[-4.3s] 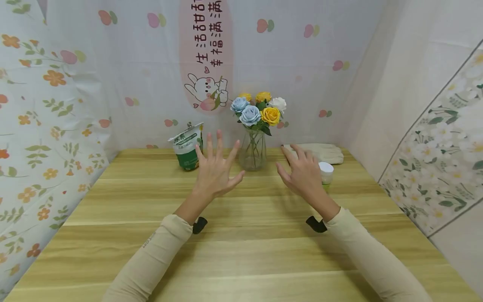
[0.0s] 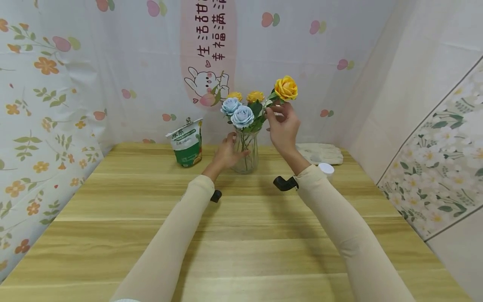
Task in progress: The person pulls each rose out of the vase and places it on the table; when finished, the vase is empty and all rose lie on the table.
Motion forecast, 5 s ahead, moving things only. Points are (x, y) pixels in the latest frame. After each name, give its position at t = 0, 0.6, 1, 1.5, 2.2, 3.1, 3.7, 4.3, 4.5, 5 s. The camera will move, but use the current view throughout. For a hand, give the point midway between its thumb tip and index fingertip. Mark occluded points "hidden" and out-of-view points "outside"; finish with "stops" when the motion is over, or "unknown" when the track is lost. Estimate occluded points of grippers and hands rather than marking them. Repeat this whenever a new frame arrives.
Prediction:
yellow rose: (286, 89) (319, 64) (338, 57) (339, 72) (313, 111) (295, 146) (288, 163) (288, 173) stops
right hand: (272, 106) (296, 83) (311, 81) (317, 99) (307, 137) (300, 170) (297, 185) (297, 189) stops

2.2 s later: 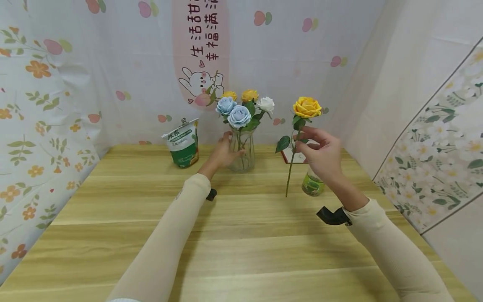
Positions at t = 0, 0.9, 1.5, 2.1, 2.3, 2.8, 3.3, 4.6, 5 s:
yellow rose: (306, 108) (290, 144) (284, 161) (284, 171) (284, 169) (281, 171) stops
right hand: (301, 134) (296, 168) (293, 183) (293, 187) (291, 186) (290, 186) (287, 187) (287, 185) (286, 178)

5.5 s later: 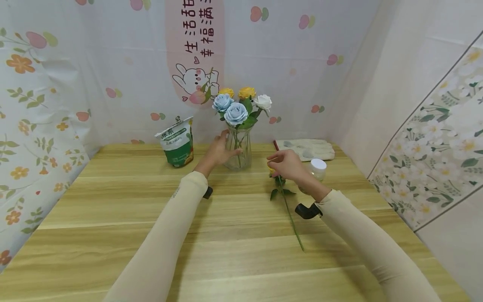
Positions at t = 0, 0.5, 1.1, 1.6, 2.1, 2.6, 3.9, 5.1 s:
light blue rose: (235, 114) (235, 114) (235, 114) (233, 113) (240, 107) (252, 96) (289, 73) (282, 79)
right hand: (270, 161) (252, 139) (240, 127) (237, 126) (243, 124) (249, 113) (278, 88) (274, 111)

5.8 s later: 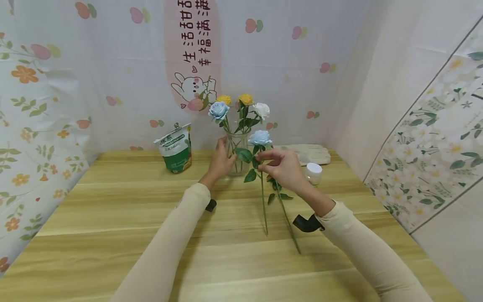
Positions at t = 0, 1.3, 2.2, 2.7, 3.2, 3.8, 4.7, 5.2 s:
light blue rose: (260, 138) (257, 165) (254, 174) stops
right hand: (259, 162) (258, 184) (256, 192) (260, 187) (256, 163) (253, 129) (250, 123) (253, 120)

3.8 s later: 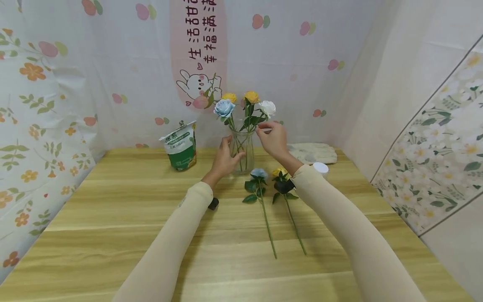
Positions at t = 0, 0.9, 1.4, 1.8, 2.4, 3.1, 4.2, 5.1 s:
white rose: (267, 108) (265, 105) (269, 103) (268, 98) (261, 92) (267, 86) (274, 62) (265, 110)
right hand: (258, 128) (255, 121) (258, 118) (259, 115) (253, 112) (258, 105) (262, 93) (261, 140)

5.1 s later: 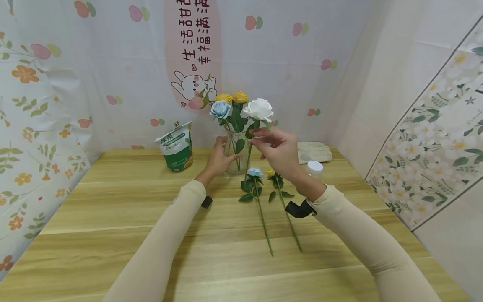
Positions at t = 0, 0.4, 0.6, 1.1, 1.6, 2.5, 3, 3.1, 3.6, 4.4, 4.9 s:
white rose: (258, 110) (255, 129) (251, 140) (243, 158) (235, 168) (231, 174) stops
right hand: (255, 139) (253, 155) (250, 166) (245, 178) (238, 186) (233, 189) (236, 189) (238, 188) (245, 178) (244, 145) (240, 125)

